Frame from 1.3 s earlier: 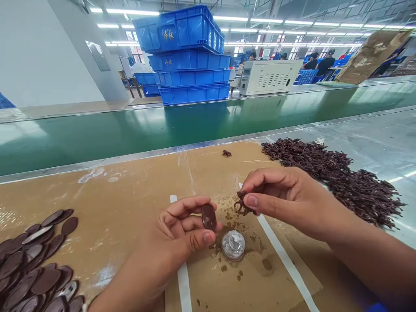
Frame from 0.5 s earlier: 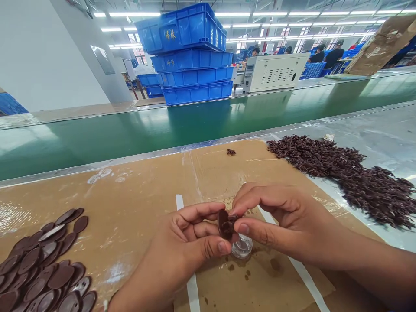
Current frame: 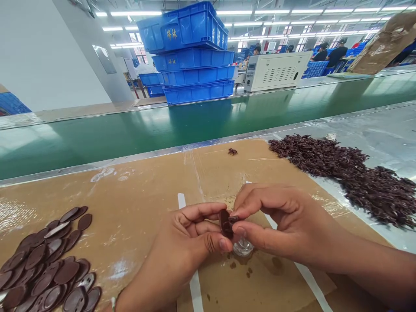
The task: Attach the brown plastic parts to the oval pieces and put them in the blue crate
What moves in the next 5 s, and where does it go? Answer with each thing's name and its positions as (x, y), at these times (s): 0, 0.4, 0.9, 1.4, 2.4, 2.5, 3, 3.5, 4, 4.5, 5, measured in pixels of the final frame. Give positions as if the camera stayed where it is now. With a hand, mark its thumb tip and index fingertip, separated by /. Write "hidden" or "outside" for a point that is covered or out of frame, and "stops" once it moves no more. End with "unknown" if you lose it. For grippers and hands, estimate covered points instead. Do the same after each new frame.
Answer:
right hand: (236, 230)/(239, 230) (233, 227)/(243, 234) (233, 232)/(247, 242) (232, 231)/(247, 238) (231, 230)/(245, 237) stops

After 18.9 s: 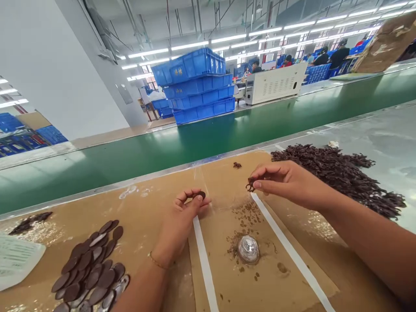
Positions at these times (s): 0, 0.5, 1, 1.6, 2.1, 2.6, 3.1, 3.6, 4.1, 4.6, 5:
brown pronged plastic part: (251, 184) (247, 222) (246, 232) (246, 232) (247, 230) (247, 230) (251, 217) (248, 207) (235, 202) (237, 204) (234, 207)
brown oval piece: (200, 196) (207, 203) (209, 209) (201, 201) (194, 201) (197, 204) (199, 204) (209, 209) (216, 213) (205, 215) (220, 218)
left hand: (203, 194)/(198, 193) (211, 203)/(205, 202) (211, 202)/(203, 205) (201, 200)/(204, 194) (203, 199)/(197, 194) (201, 202)/(202, 198) (208, 205)/(205, 191) (209, 201)/(216, 201) (216, 206)/(224, 196) (222, 212)/(211, 209) (220, 209)/(215, 207)
right hand: (250, 186)/(250, 184) (246, 226)/(245, 224) (247, 237)/(254, 241) (247, 237)/(255, 241) (248, 233)/(255, 238) (250, 235)/(256, 239) (248, 222)/(253, 218) (245, 204)/(249, 206) (236, 197)/(233, 201) (241, 197)/(236, 202) (238, 200)/(234, 203)

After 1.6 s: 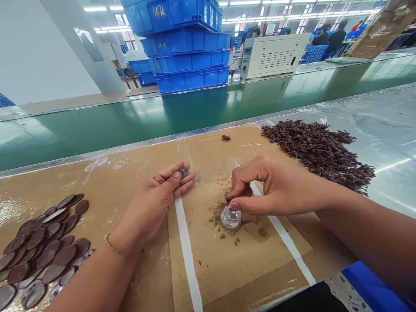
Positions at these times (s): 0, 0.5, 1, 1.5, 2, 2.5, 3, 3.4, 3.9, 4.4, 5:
brown pronged plastic part: (229, 201) (231, 199) (231, 200) (237, 185) (236, 172) (220, 164) (223, 167) (219, 171) (223, 168) (222, 176) (218, 183)
brown oval piece: (182, 172) (174, 171) (178, 175) (178, 174) (190, 179) (197, 182) (184, 184) (202, 187) (206, 183) (209, 186) (209, 187)
left hand: (182, 171)/(187, 165) (184, 169)/(177, 164) (182, 173)/(184, 169) (189, 174)/(187, 161) (190, 170)/(200, 172) (198, 172)/(208, 164) (204, 180)/(192, 179) (202, 176)/(196, 176) (215, 190)/(206, 168) (217, 195)/(208, 172) (218, 194)/(207, 174)
right hand: (230, 206)/(238, 210) (232, 203)/(239, 207) (234, 205)/(240, 208) (233, 190)/(239, 187) (233, 168)/(237, 172) (223, 156)/(218, 165) (229, 156)/(222, 165) (224, 162)/(220, 167) (227, 162)/(223, 167) (220, 178)/(218, 179) (221, 189)/(218, 189)

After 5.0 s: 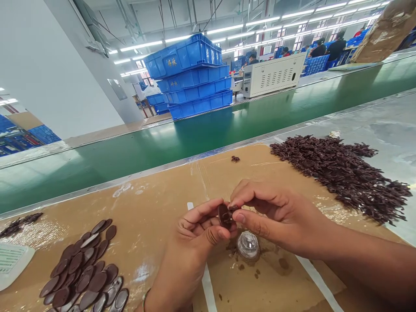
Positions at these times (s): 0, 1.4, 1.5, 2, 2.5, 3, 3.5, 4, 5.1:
left hand: (233, 224)/(222, 202) (227, 223)/(218, 212) stops
right hand: (236, 218)/(233, 219) (230, 223)/(244, 228) (230, 223)/(244, 228) (230, 224)/(247, 228) (229, 225)/(239, 229) (228, 222)/(235, 229) stops

